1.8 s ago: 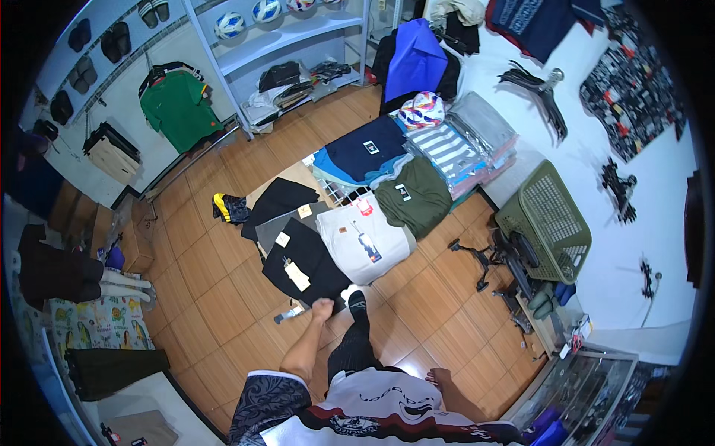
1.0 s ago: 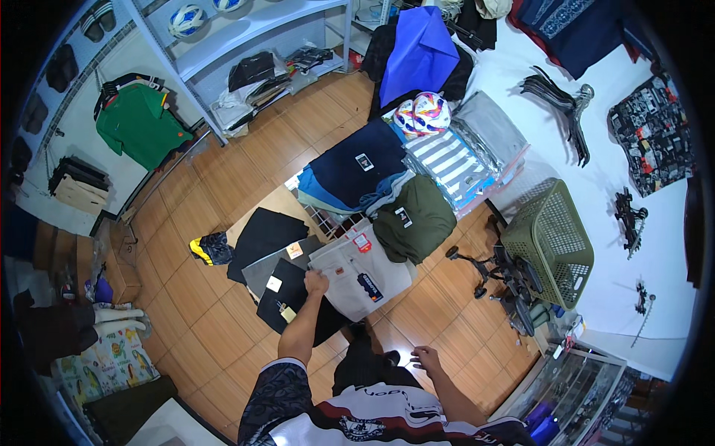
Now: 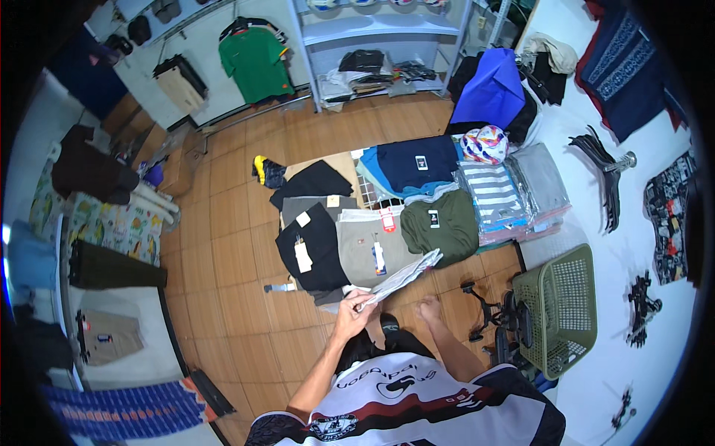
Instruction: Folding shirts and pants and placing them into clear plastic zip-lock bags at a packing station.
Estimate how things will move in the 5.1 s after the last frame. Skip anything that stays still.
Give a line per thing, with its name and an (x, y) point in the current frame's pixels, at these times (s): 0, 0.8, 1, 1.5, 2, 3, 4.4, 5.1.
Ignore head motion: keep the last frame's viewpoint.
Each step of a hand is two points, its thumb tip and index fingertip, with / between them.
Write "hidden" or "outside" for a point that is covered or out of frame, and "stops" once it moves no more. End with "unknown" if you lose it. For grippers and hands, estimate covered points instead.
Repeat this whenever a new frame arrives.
light beige shorts with tags: (397, 280) (326, 382) (316, 424) outside outside outside outside outside
left hand: (375, 304)/(375, 296) (319, 425)/(312, 424) outside outside outside outside outside outside
right hand: (420, 306)/(421, 296) (333, 323)/(328, 319) (288, 368)/(285, 364) outside outside outside outside outside

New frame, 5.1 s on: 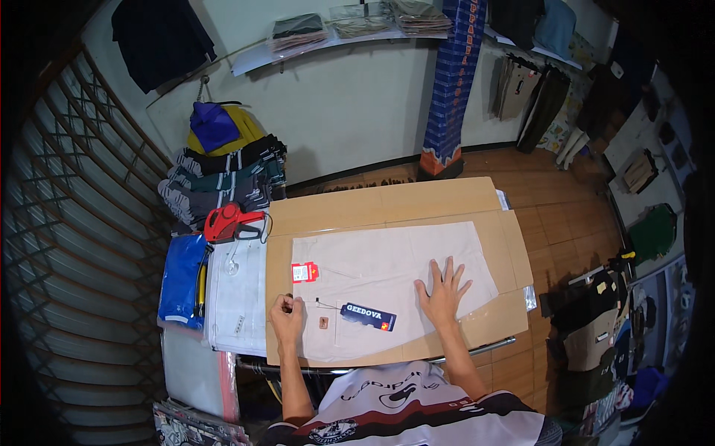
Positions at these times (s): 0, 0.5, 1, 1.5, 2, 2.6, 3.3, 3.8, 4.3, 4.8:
light beige shorts with tags: (391, 290) (388, 286) (384, 284) (385, 283) (391, 276) (338, 329) (342, 328) (343, 286) (339, 288) (335, 284)
cardboard folding board: (397, 271) (397, 271) (397, 271) (395, 269) (399, 270) (379, 270) (383, 267) (406, 262) (395, 265) (395, 265)
left hand: (297, 300)/(293, 308) (298, 294)/(294, 303) (300, 295)/(294, 293) (300, 295)/(293, 287) (302, 295)/(295, 286) (285, 294)/(286, 289) (297, 289)/(290, 281) (299, 288)/(292, 289) (345, 301)/(314, 280) (349, 296)/(311, 278)
right hand: (419, 284)/(436, 263) (419, 279)/(435, 259) (451, 269)/(472, 252) (521, 267)/(535, 268) (543, 283)/(527, 259) (378, 304)/(387, 280) (368, 314)/(373, 283) (414, 310)/(415, 325) (375, 258)/(376, 249) (355, 264)/(362, 246)

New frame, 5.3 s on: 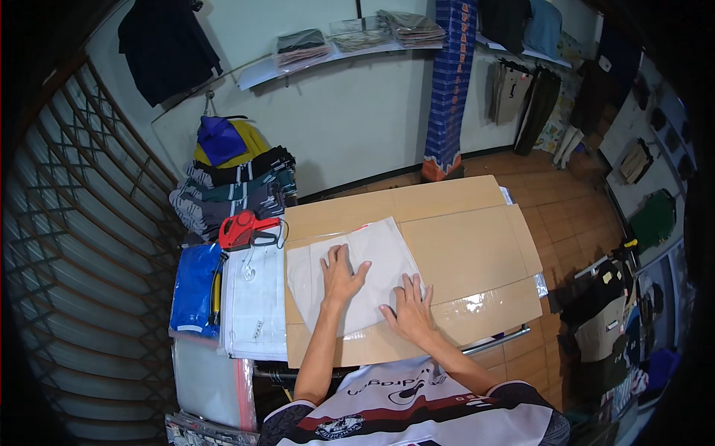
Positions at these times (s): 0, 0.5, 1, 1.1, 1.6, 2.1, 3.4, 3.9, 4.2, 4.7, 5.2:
clear plastic zip-lock bag: (212, 384) (212, 384) (212, 384) (212, 384) (205, 384) (208, 383) (401, 282) (459, 244) (511, 214) (541, 230) (535, 235)
left hand: (367, 265)/(344, 246) (376, 262)/(357, 242) (360, 274)/(345, 261) (344, 296)/(332, 285) (246, 372)/(236, 370) (241, 381)/(240, 381) (449, 294)/(440, 283) (478, 288)/(474, 279) (480, 257)/(482, 249) (504, 202)/(498, 198) (503, 201)/(496, 199)
right hand: (383, 308)/(401, 290) (383, 319)/(399, 292) (383, 310)/(399, 281) (382, 302)/(396, 273) (355, 266)/(366, 240) (356, 266)/(367, 240) (454, 263)/(462, 237) (502, 254)/(499, 251) (537, 244)/(537, 242) (544, 259)/(545, 258) (531, 269)/(534, 274)

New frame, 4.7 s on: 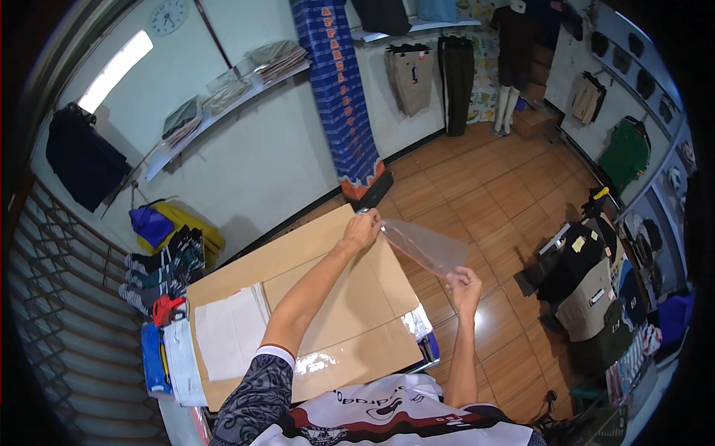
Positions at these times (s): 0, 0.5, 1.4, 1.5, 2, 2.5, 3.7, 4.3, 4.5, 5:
light beige shorts with tags: (232, 332) (232, 332) (232, 332) (232, 332) (232, 332) (242, 332) (261, 320) (261, 322) (266, 321) (283, 317)
clear plastic zip-lock bag: (425, 248) (412, 258) (381, 282) (376, 285) (342, 297) (328, 300) (327, 305) (322, 304) (321, 304) (314, 308)
left hand: (383, 223)/(376, 219) (380, 222)/(373, 222) (332, 248)/(334, 244) (319, 255)/(320, 250) (291, 270)/(294, 264) (266, 310)/(261, 290) (304, 328)/(294, 302) (314, 353)/(306, 322) (292, 342)/(278, 313) (313, 338)/(299, 312)
right hand: (451, 274)/(455, 270) (428, 293)/(434, 297) (366, 333)/(374, 335) (350, 340)/(358, 342) (317, 354)/(324, 354) (318, 336)/(325, 332) (328, 344)/(332, 341) stops

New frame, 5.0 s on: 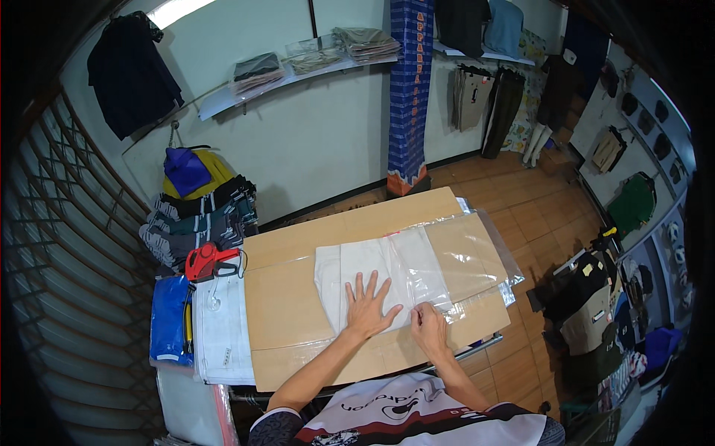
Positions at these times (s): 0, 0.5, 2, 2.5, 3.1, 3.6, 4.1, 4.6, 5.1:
light beige shorts with tags: (380, 281) (396, 278) (470, 254) (465, 255) (547, 210) (572, 190) (453, 247) (443, 253) (449, 248)
clear plastic zip-lock bag: (452, 262) (456, 262) (449, 263) (444, 263) (531, 217) (539, 204) (435, 261) stops
left hand: (400, 307)/(387, 280) (381, 307)/(369, 278) (428, 314)/(420, 268) (414, 299)/(391, 270) (412, 293)/(394, 274) (418, 288)/(397, 271) (396, 316)/(384, 313) (401, 318)/(396, 310) (396, 315)/(390, 305)
right hand: (415, 311)/(418, 311) (422, 314)/(427, 315) (505, 249)/(503, 251) (489, 254)/(487, 251) (564, 207)/(563, 202) (566, 202)/(561, 192) (448, 212)/(445, 198) (483, 274)/(485, 263) (477, 311)/(477, 312)

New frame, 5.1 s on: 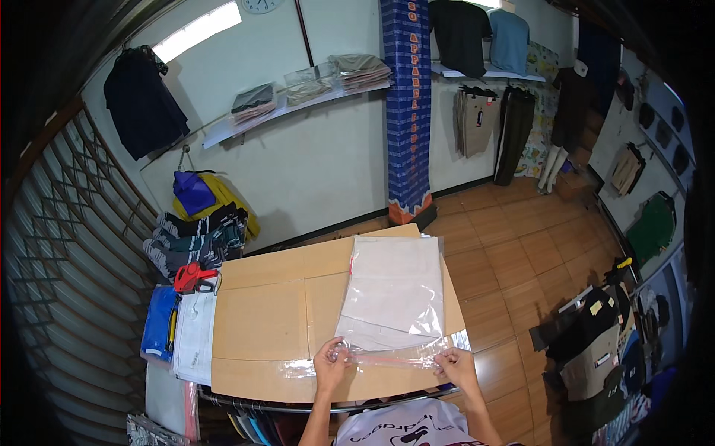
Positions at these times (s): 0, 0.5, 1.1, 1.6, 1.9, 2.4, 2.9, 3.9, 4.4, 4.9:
light beige shorts with tags: (394, 291) (390, 308) stops
clear plastic zip-lock bag: (393, 300) (390, 316) stops
left hand: (346, 349)/(343, 339) (332, 363)/(331, 361) (329, 358)/(334, 363) (333, 360)/(338, 362) (337, 359)/(342, 362) (342, 356)/(346, 362) (347, 359)/(349, 364) (359, 361)/(363, 367) (365, 362)/(368, 369) (371, 363)/(374, 369)
right hand: (436, 357)/(438, 358) (436, 375)/(437, 376) (440, 373)/(435, 375) (437, 372)/(431, 374) (432, 372)/(428, 373) (426, 371)/(422, 372) (422, 370)/(420, 371) (410, 368)/(407, 369) (403, 369)/(401, 371) (400, 367)/(396, 370)

